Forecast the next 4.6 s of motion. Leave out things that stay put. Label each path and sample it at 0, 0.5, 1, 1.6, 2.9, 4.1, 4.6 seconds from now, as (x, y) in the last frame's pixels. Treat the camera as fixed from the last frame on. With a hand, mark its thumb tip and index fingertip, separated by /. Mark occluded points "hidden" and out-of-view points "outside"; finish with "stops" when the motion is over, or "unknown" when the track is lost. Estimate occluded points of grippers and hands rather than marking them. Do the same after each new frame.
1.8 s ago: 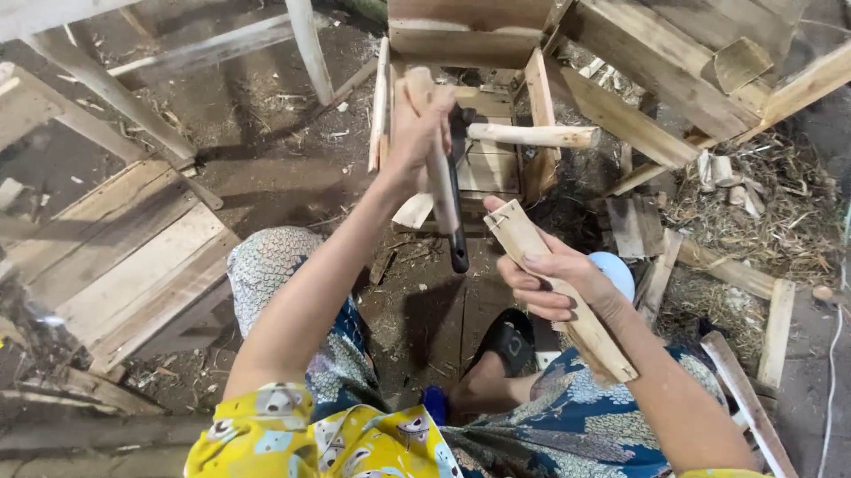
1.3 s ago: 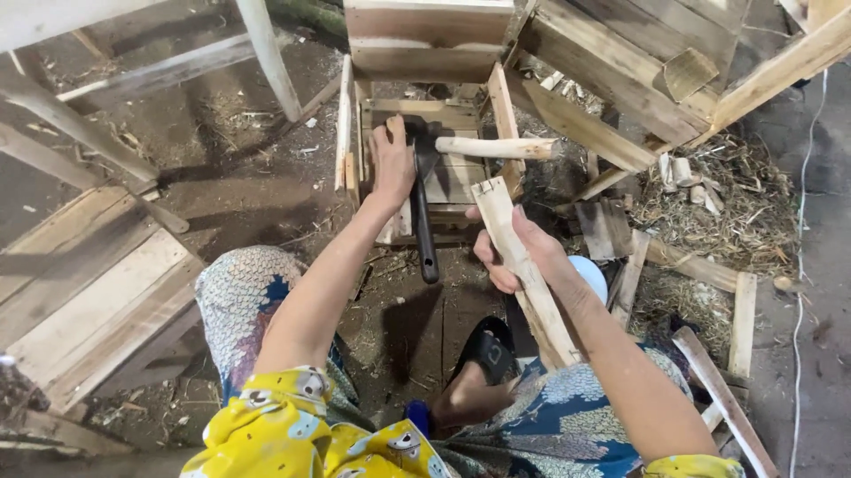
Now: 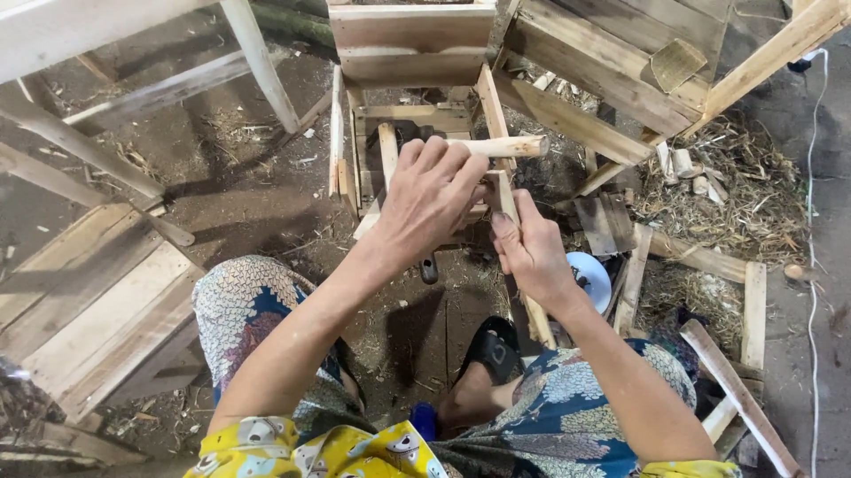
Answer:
flat wooden slat with nails: (523, 259) (525, 265) (514, 273) (524, 253) (523, 256) (433, 150) (434, 160)
left hand: (489, 179)/(474, 175) (488, 198)/(468, 200) (480, 211)/(464, 223) (493, 205)/(505, 172) (472, 201)/(493, 169) (449, 152)/(456, 132) (452, 165)/(454, 158)
right hand: (496, 212)/(490, 217) (508, 232)/(486, 229) (499, 240)/(487, 244) (488, 228)/(509, 216) (492, 227)/(508, 221) (541, 185)/(556, 154) (538, 271)/(553, 255)

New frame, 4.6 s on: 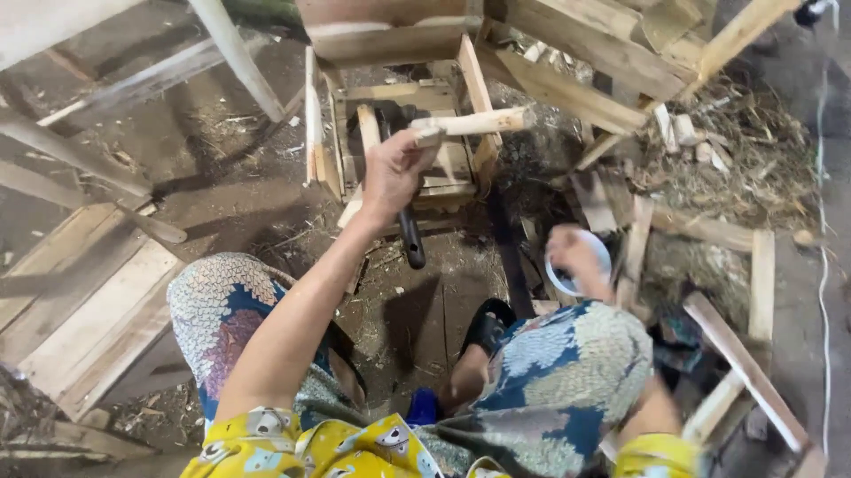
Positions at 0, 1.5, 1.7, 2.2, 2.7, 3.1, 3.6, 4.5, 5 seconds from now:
flat wooden slat with nails: (423, 143) (421, 142) (422, 141) (422, 144) (425, 147) (427, 147) (424, 144) (405, 124) (390, 120)
short wooden offcut: hidden (559, 387) (559, 387) (559, 387) (567, 375) (573, 367) (579, 358) (602, 297) (602, 297)
long narrow wooden plank: hidden (513, 419) (513, 419) (513, 419) (516, 391) (516, 392) (512, 417) hidden hidden
left hand: (443, 147)/(443, 140) (417, 138)/(417, 134) (415, 137)/(417, 137) (414, 142)/(417, 140) (418, 144)/(421, 144) (422, 144)/(422, 147) (420, 138)/(423, 142) (408, 129)/(410, 122) (378, 105)/(381, 96)
right hand: (541, 252)/(557, 236) (552, 384)/(559, 387) (560, 366)/(558, 366) (573, 389)/(599, 388) (506, 403)/(532, 378) (494, 416)/(535, 385) (553, 390)/(565, 384) (605, 330)/(632, 314) (649, 319)/(658, 304)

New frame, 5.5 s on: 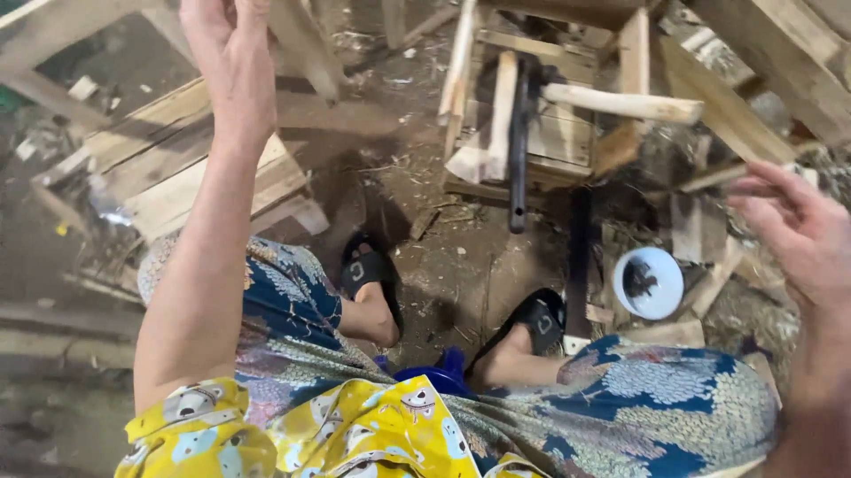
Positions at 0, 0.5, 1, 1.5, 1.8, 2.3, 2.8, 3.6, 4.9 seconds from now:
flat wooden slat with nails: (300, 42) (407, 88) (522, 207) (525, 208) (530, 211) (544, 191) (462, 124) (529, 124) (532, 120)
black claw hammer: (520, 139) (520, 139) (520, 139) (520, 139) (520, 139) (520, 139) (520, 139) (688, 101) (602, 191)
left hand: outside (431, 79)/(415, 31) (557, 165)/(563, 186) (558, 188)/(574, 159) (567, 190)/(585, 153) (567, 185)/(591, 138) (486, 90)/(476, 44) (538, 116)/(540, 96) (536, 104)/(543, 68)
right hand: (744, 211)/(750, 170) (499, 215)/(485, 182) (583, 173)/(590, 132) (585, 152)/(589, 158) (600, 144)/(600, 155) (595, 146)/(597, 159) (633, 128)/(634, 112) (635, 175)/(653, 134) (749, 367)/(761, 349)

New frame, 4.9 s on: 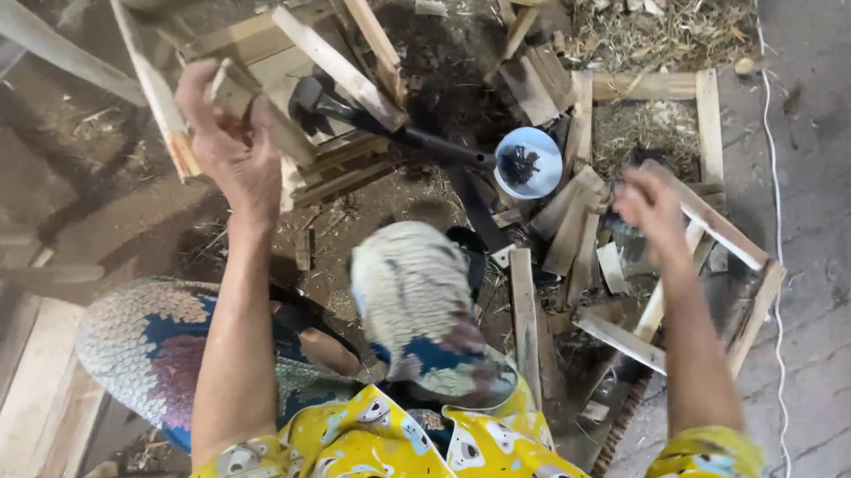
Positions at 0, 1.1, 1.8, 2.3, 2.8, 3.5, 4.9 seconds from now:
flat wooden slat with nails: (266, 116) (281, 131) (259, 125) (261, 128) (248, 138) (245, 135) (259, 117)
short wooden offcut: (566, 202) (566, 202) (573, 193) (612, 207) stops
long narrow wooden plank: (525, 321) (572, 320) (621, 313) stops
left hand: (266, 94)/(217, 66) (264, 94)/(226, 82) (239, 89)/(195, 84) (238, 106)/(196, 86) (226, 113)/(173, 96) (225, 110)/(172, 93) (248, 90)/(186, 66)
right hand: (620, 196)/(623, 174) (530, 277)/(539, 246) (555, 240)/(538, 213) (546, 222)/(546, 227) (514, 214)/(535, 209) (575, 202)/(568, 201) (503, 213)/(510, 212)

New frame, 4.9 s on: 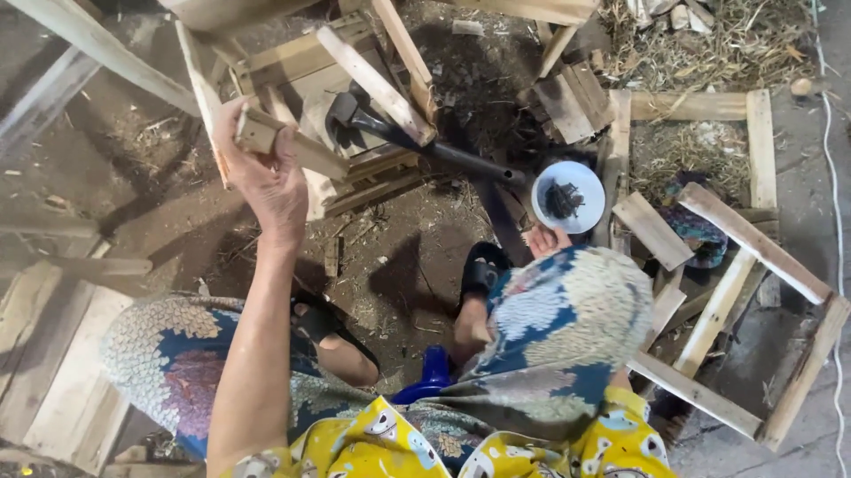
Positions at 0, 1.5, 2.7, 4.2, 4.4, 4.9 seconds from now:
flat wooden slat with nails: (295, 145) (331, 249) (331, 213) (336, 260) (300, 246) (251, 251)
black claw hammer: (428, 146) (428, 146) (428, 146) (428, 146) (414, 151) (324, 136)
left hand: (286, 119)/(231, 99) (321, 186)/(334, 156) (348, 184)/(340, 165) (336, 204)/(344, 174) (294, 187)/(297, 151) (227, 175)/(232, 151)
right hand: (530, 234)/(537, 234) (332, 149)/(317, 144) (341, 160)/(350, 169) (407, 142)/(408, 146) (455, 186)/(457, 152) (377, 141)/(359, 113)

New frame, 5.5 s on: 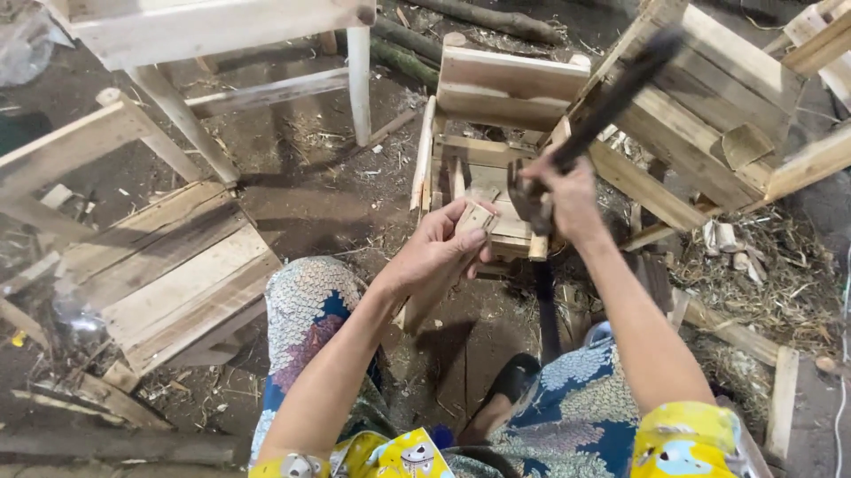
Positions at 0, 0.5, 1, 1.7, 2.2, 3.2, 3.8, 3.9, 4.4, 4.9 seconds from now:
flat wooden slat with nails: (445, 266) (466, 260) (492, 259) (503, 262) (490, 310) (488, 309) (467, 301) (463, 298) (464, 277) (488, 257)
black claw hammer: (596, 122) (679, 155) (701, 167) (723, 178) (721, 183) (591, 201) (553, 189) (547, 181) (532, 182) (594, 180)
left hand: (485, 231)/(495, 207) (500, 251)/(507, 242) (518, 267)/(520, 263) (527, 258)/(535, 230) (525, 250)/(524, 239) (518, 244)/(509, 246) (478, 239)/(459, 223) (469, 237)/(449, 220) (490, 235)/(493, 209) (515, 255)/(530, 239)
right hand: (532, 158)/(537, 164) (645, 184)/(611, 191) (618, 198)/(601, 209) (680, 178)/(646, 199) (696, 177)/(659, 198) (527, 240)/(531, 236) (508, 218)/(514, 218) (509, 215)/(513, 215) (507, 210)/(511, 217) (546, 209)/(549, 213)

